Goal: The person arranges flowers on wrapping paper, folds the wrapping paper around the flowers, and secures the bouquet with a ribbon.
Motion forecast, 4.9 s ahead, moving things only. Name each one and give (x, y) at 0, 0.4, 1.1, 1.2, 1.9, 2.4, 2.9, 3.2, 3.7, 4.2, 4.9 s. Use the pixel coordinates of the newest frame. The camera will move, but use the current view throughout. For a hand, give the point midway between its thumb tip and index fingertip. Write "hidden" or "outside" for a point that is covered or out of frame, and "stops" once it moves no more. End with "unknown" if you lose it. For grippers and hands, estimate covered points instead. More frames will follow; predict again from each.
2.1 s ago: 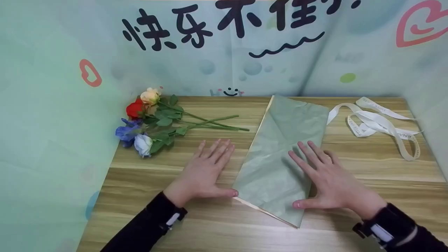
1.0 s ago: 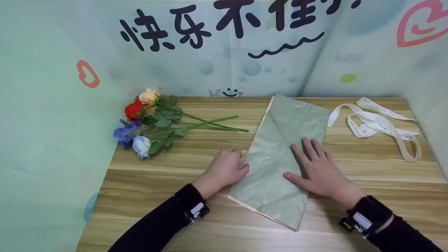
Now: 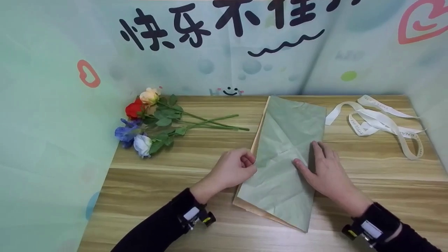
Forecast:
green and peach wrapping paper: (281, 161) (282, 162) (283, 158) (288, 165) (272, 156) (276, 162) (275, 170) (274, 172) (271, 178) stops
left hand: (253, 161) (275, 158) (292, 169) (284, 165) (214, 143) (225, 169) (230, 169) (229, 167) (226, 172) (224, 176) (231, 169)
right hand: (304, 146) (299, 148) (303, 143) (311, 147) (341, 152) (311, 155) (300, 162) (301, 166) unknown

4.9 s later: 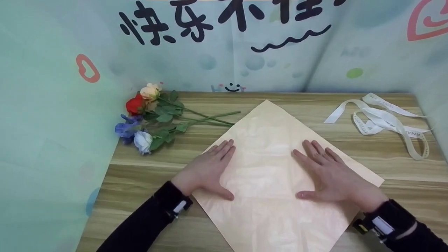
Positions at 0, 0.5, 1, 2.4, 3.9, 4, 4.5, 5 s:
red rose: (175, 116) (175, 116) (175, 116) (190, 111) (255, 123) (258, 124) (266, 131) (267, 133)
left hand: (232, 167) (230, 171) (231, 146) (218, 105) (264, 141) (265, 144) (265, 146) (266, 149)

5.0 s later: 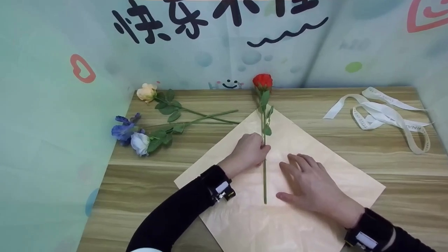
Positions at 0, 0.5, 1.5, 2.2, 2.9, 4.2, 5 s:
pale blue rose: (178, 126) (178, 126) (178, 126) (178, 126) (178, 126) (180, 123) (235, 117)
left hand: (264, 146) (263, 145) (265, 145) (226, 127) (203, 117) (193, 112) (241, 114)
right hand: (279, 174) (279, 175) (279, 174) (307, 155) (296, 141) (289, 135) (288, 121)

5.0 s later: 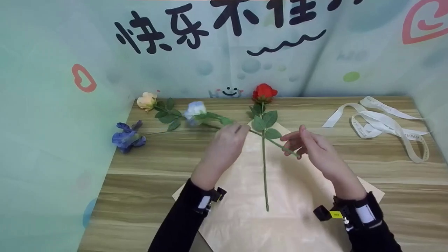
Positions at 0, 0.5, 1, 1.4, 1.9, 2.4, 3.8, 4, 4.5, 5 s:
pale blue rose: (237, 127) (257, 135) (264, 136) (273, 134) (284, 129) (272, 136) (285, 142) (287, 140) (279, 144) (283, 134)
left hand: (242, 124) (257, 135) (268, 143) (274, 147) (247, 132) (241, 131) (216, 129) stops
right hand: (288, 131) (271, 162) (273, 173) (271, 168) (280, 160) (268, 167) (279, 157) (282, 153) (276, 154) (277, 148)

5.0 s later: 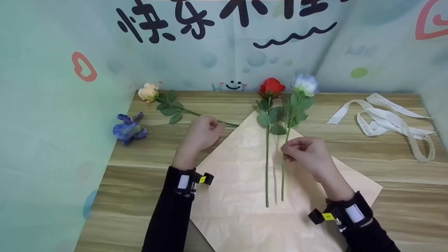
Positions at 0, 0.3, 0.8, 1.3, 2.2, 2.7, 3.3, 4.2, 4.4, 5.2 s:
pale blue rose: (288, 130) (272, 137) (275, 139) stops
purple-blue iris: (155, 126) (155, 126) (155, 126) (155, 126) (163, 125) (205, 115) (223, 108) (241, 97) (251, 101) (268, 117)
left hand: (221, 122) (221, 123) (218, 124) (201, 117) (204, 115) (248, 130) (260, 133) (256, 113) (264, 122) (269, 135)
right hand: (281, 143) (265, 150) (267, 153) (276, 150) (284, 145) (283, 137) (273, 152) (265, 158) (267, 158) (289, 145)

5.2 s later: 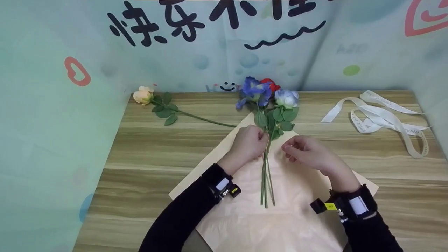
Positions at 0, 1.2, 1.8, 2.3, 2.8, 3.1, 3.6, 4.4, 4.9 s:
peach rose: (182, 112) (182, 112) (182, 112) (183, 112) (184, 112) (183, 106) (173, 98) (203, 104) (246, 117)
left hand: (263, 135) (255, 134) (198, 112) (191, 111) (188, 107) (185, 101) (175, 89) (205, 99) (253, 121)
right hand: (282, 144) (280, 147) (281, 146) (281, 147) (280, 147) (279, 148) (279, 149) (276, 149) (260, 165)

